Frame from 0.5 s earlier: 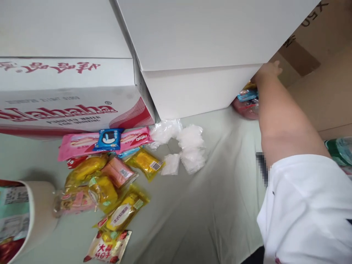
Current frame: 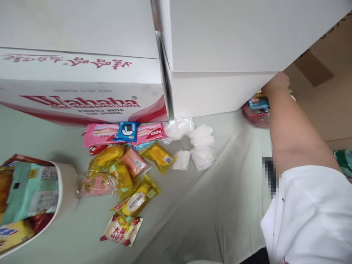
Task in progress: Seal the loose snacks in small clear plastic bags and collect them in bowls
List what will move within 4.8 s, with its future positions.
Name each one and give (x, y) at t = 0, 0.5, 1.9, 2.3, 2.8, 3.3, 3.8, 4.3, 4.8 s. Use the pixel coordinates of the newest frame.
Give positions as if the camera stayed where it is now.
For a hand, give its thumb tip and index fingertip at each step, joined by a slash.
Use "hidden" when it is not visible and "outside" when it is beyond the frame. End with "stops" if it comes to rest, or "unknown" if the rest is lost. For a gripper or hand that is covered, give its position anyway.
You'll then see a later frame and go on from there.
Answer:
small clear plastic bag: (202, 158) (202, 158) (144, 243) (161, 231) (157, 237) (173, 233) (170, 244) (168, 248) outside
right hand: (268, 77)/(271, 81) (284, 91)/(278, 88) outside outside outside/(168, 235) outside/(184, 262) outside outside outside

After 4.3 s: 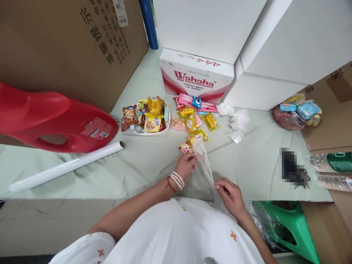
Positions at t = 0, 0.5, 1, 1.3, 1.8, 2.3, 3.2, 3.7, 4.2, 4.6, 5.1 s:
small clear plastic bag: (207, 169) (209, 175) (205, 175) (206, 175) (213, 167) (204, 166) (210, 167) (214, 170) (212, 174) (210, 174) (205, 170)
yellow snack packet with white label: (197, 136) (197, 136) (197, 136) (197, 136) (197, 136) (197, 136) (197, 136) (197, 136) (208, 136) (206, 165) (204, 168)
left hand: (203, 156)/(199, 160) (206, 164)/(203, 169) (201, 160)/(199, 163) (197, 156)/(193, 161) (196, 157)/(194, 159) (180, 148)/(179, 153) (182, 161)/(181, 158) (191, 193)/(203, 178) (193, 183)/(198, 169) (186, 180)/(195, 169) (182, 186)/(184, 187)
right hand: (217, 189)/(214, 189) (207, 161)/(204, 159) (201, 157)/(201, 156) (199, 156)/(200, 157) (219, 156)/(222, 152) (211, 158)/(209, 161) (235, 162)/(233, 163) (243, 156)/(242, 155) (215, 141)/(209, 133) (215, 169)/(207, 158) (225, 198)/(219, 194)

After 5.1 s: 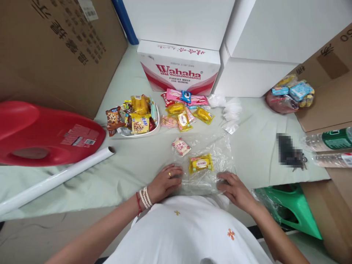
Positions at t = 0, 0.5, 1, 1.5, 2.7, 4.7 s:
small clear plastic bag: (203, 165) (204, 157) (206, 161) (204, 161) (201, 154) (306, 97)
yellow snack packet with white label: (201, 164) (201, 164) (203, 161) (200, 161) (198, 154) (306, 98)
left hand: (179, 184)/(182, 184) (172, 156)/(173, 152) (195, 166)/(200, 162) (178, 161)/(177, 156) (195, 161)/(193, 160) (156, 180)/(162, 170)
right hand: (224, 189)/(218, 187) (221, 145)/(218, 139) (207, 153)/(199, 153) (207, 171)/(195, 168) (195, 178)/(192, 159) (291, 102)/(308, 98)

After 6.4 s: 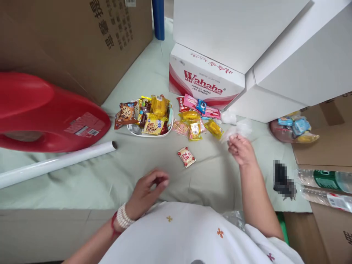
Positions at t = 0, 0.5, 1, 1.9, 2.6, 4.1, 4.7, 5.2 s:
small clear plastic bag: (232, 134) (204, 163) (203, 161) (198, 159) (202, 155) (198, 172) (199, 176) (201, 167)
left hand: (167, 180)/(168, 181) (201, 159)/(195, 160) (211, 162)/(203, 163) (206, 166)/(200, 165) (203, 162)/(199, 164) (206, 154)/(206, 157) (206, 158)/(205, 161) (181, 156)/(176, 157)
right hand: (229, 137)/(232, 142) (228, 169)/(227, 171) (211, 175)/(211, 179) (211, 165)/(209, 165) (208, 163)/(208, 163) (210, 174)/(207, 175) (215, 173)/(210, 175) (222, 158)/(221, 161)

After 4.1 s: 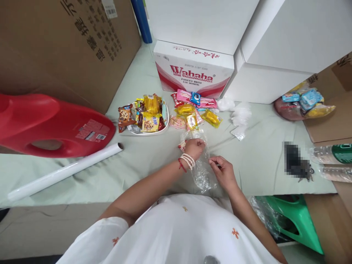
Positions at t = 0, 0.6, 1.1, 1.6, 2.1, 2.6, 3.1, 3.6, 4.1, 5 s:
small clear plastic bag: (201, 163) (202, 166) (201, 157) (201, 149) (193, 159) (205, 160) (213, 161) (212, 164) (209, 168) (205, 153)
yellow cake packet: (211, 118) (211, 118) (211, 118) (211, 118) (211, 118) (211, 118) (211, 118) (227, 139) (210, 156) (210, 156)
left hand: (205, 144)/(206, 146) (205, 148)/(205, 150) (175, 146)/(174, 149) (182, 148)/(182, 150) (169, 140)/(164, 145) (181, 155)/(182, 151) (193, 171)/(196, 170) (190, 161)/(185, 162) (191, 167)/(180, 160) (175, 141)/(170, 135)
right hand: (210, 161)/(208, 163) (214, 160)/(211, 163) (220, 144)/(221, 148) (216, 144)/(216, 138) (215, 150)/(218, 153) (221, 154)/(223, 157) (223, 125)/(225, 120) (232, 145)/(230, 136) (219, 164)/(214, 153) (225, 140)/(222, 137)

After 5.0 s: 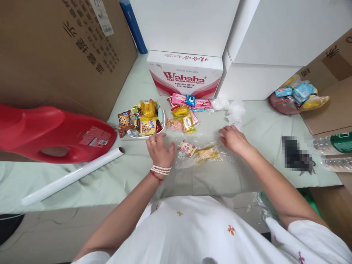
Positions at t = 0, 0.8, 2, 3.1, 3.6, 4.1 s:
small clear plastic bag: (202, 151) (204, 152) (210, 152) (208, 151) (261, 98) (242, 98)
yellow cake packet: (207, 154) (205, 153) (210, 152) (208, 152) (261, 99) (242, 98)
left hand: (172, 141)/(167, 135) (199, 162)/(207, 157) (204, 152)/(202, 139) (209, 151)/(207, 146) (163, 169)/(160, 168) (133, 161)/(128, 161)
right hand: (221, 137)/(218, 135) (213, 159)/(208, 162) (219, 150)/(219, 142) (214, 161)/(210, 150) (272, 93)/(263, 97) unknown

